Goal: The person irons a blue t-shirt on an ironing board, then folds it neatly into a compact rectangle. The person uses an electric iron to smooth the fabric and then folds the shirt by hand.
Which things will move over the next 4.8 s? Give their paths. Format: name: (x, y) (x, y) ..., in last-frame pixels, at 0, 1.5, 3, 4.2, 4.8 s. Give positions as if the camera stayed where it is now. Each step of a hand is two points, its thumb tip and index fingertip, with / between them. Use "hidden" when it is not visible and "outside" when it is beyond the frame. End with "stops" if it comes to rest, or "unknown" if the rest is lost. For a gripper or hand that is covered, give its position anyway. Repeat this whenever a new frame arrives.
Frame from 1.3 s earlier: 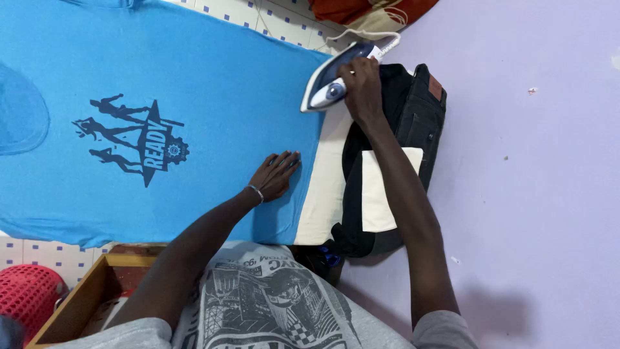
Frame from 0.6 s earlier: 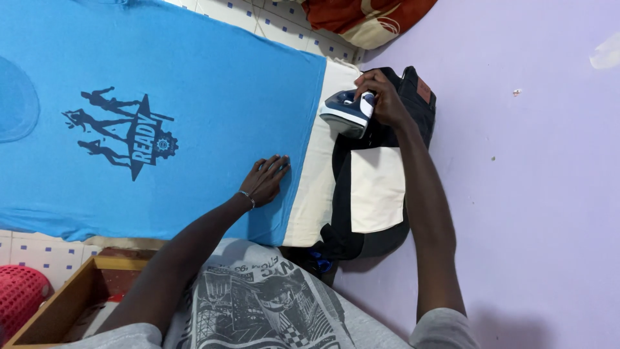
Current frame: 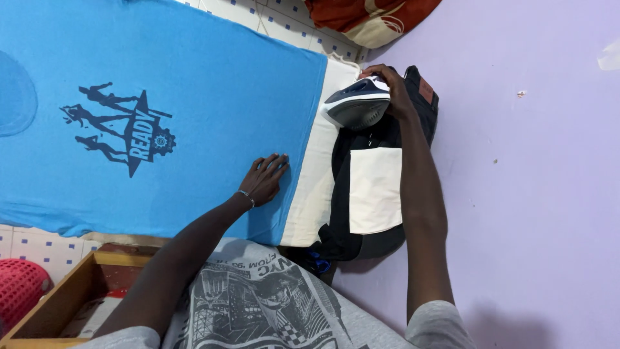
blue and white electric iron: (358, 102) (333, 109) stops
blue printed t-shirt: (155, 124) (143, 128) (164, 135) (177, 144) (179, 147)
left hand: (275, 185)/(285, 165) (79, 197)/(57, 181) (47, 186)/(42, 189) (78, 200)/(77, 202) (107, 211)/(106, 215)
right hand: (369, 82)/(364, 73) (137, 217)/(134, 213) (152, 209)/(155, 207) (137, 219)/(143, 221) (139, 225)/(142, 227)

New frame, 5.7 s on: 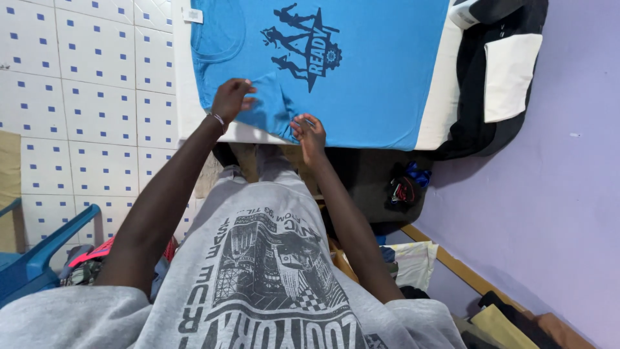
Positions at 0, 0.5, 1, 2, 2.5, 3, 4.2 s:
blue printed t-shirt: (320, 60) (324, 59) (323, 60) (311, 58) (311, 50) (307, 42) (292, 39)
left hand: (247, 83)/(251, 86) (220, 111)/(219, 108) (257, 92)/(269, 91) (259, 74)/(258, 69) (228, 92)/(219, 81) (202, 98)/(197, 95) (210, 84)/(202, 81)
right hand: (301, 119)/(303, 116) (297, 134)/(303, 130) (289, 123)/(290, 111) (288, 120)/(297, 115) (280, 105)/(278, 94) (264, 81)/(258, 63) (240, 61)/(243, 57)

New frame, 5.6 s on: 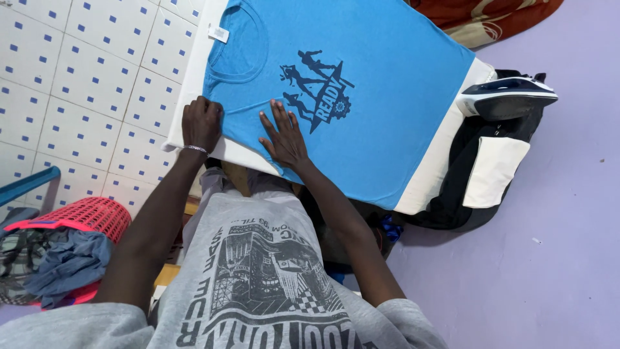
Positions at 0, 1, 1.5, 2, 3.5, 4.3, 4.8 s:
blue printed t-shirt: (333, 97) (333, 104) (341, 110) (348, 119) (332, 70) (326, 44) (323, 26)
left hand: (220, 115)/(220, 112) (219, 132)/(212, 122) (223, 137)/(217, 135) (267, 139)/(263, 127) outside outside outside
right hand: (259, 139)/(261, 111) (278, 171)/(292, 163) (292, 178)/(293, 177) (304, 163)/(312, 164) outside outside outside

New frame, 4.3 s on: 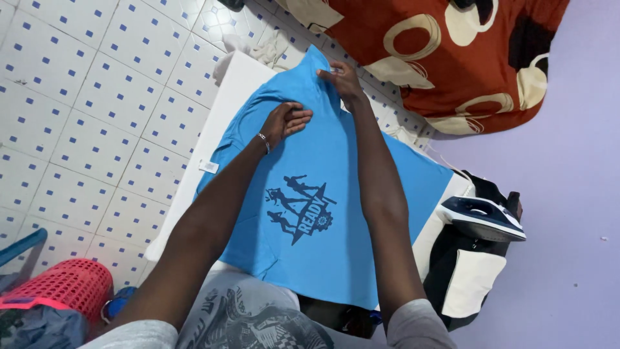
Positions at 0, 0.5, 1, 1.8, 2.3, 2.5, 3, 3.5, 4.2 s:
blue printed t-shirt: (320, 194) (317, 192) (322, 208) (316, 204) (316, 204) (317, 203) (316, 207) (314, 203) (316, 200)
left hand: (289, 102)/(300, 106) (273, 95)/(295, 99) (253, 88)/(264, 103) (259, 94)/(260, 108) (273, 122)/(256, 120) (281, 155)/(271, 154) (291, 163)/(284, 163) (263, 110)/(252, 110) (285, 169)/(286, 165)
right hand: (317, 73)/(332, 64) (309, 78)/(307, 71) (290, 171)/(284, 166) (334, 130)/(345, 123) (329, 136)/(351, 126) (330, 141)/(337, 133) (335, 142)/(346, 119) (330, 145)/(343, 121) (329, 138)/(339, 128)

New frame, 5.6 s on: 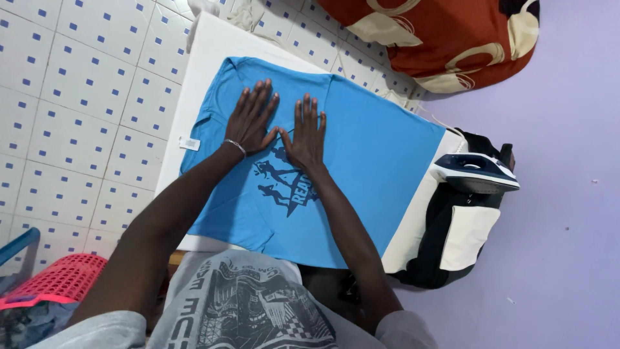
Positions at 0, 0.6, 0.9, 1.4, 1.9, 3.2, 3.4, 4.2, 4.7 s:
blue printed t-shirt: (308, 170) (308, 170) (308, 170) (308, 170) (297, 182) (307, 215) (306, 212) (315, 197) (315, 197)
left hand: (276, 127)/(275, 92) (289, 188)/(290, 159) (308, 224)/(310, 198) (337, 271)/(342, 250) (338, 301)/(351, 285) (386, 323)/(394, 315) (386, 321)/(394, 314) (392, 289)/(401, 275) (412, 250)/(420, 239)
right hand: (281, 128)/(301, 101) (296, 189)/(311, 168) (317, 226)/(331, 208) (345, 272)/(358, 257) (389, 302)/(404, 301) (411, 308)/(416, 302) (412, 292)/(416, 281) (423, 287)/(427, 276) (546, 272)/(548, 275)

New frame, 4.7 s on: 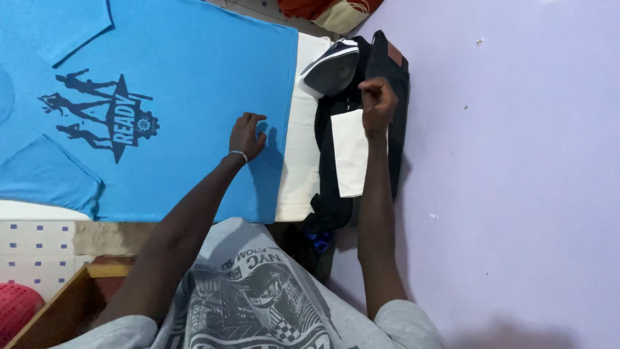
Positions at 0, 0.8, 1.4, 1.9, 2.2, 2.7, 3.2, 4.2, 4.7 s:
blue and white electric iron: (331, 67) (331, 78) (300, 114) (175, 157) (122, 156) (125, 142) (115, 140) (114, 142) (131, 119)
blue printed t-shirt: (140, 114) (140, 114) (140, 114) (140, 114) (140, 114) (154, 94) stops
left hand: (260, 134)/(263, 119) (244, 123)/(245, 107) (191, 145)/(192, 133) (52, 194)/(46, 184) outside (4, 162)/outside (1, 161)/(1, 159) (3, 167)/(1, 166) (8, 168)/(5, 167)
right hand: (366, 88)/(363, 87) (348, 58)/(341, 40) (300, 120)/(290, 105) (129, 187)/(129, 164) (45, 188)/(45, 166) (55, 164)/(49, 142) (44, 159)/(32, 137) (36, 167)/(20, 148) (50, 140)/(42, 119)

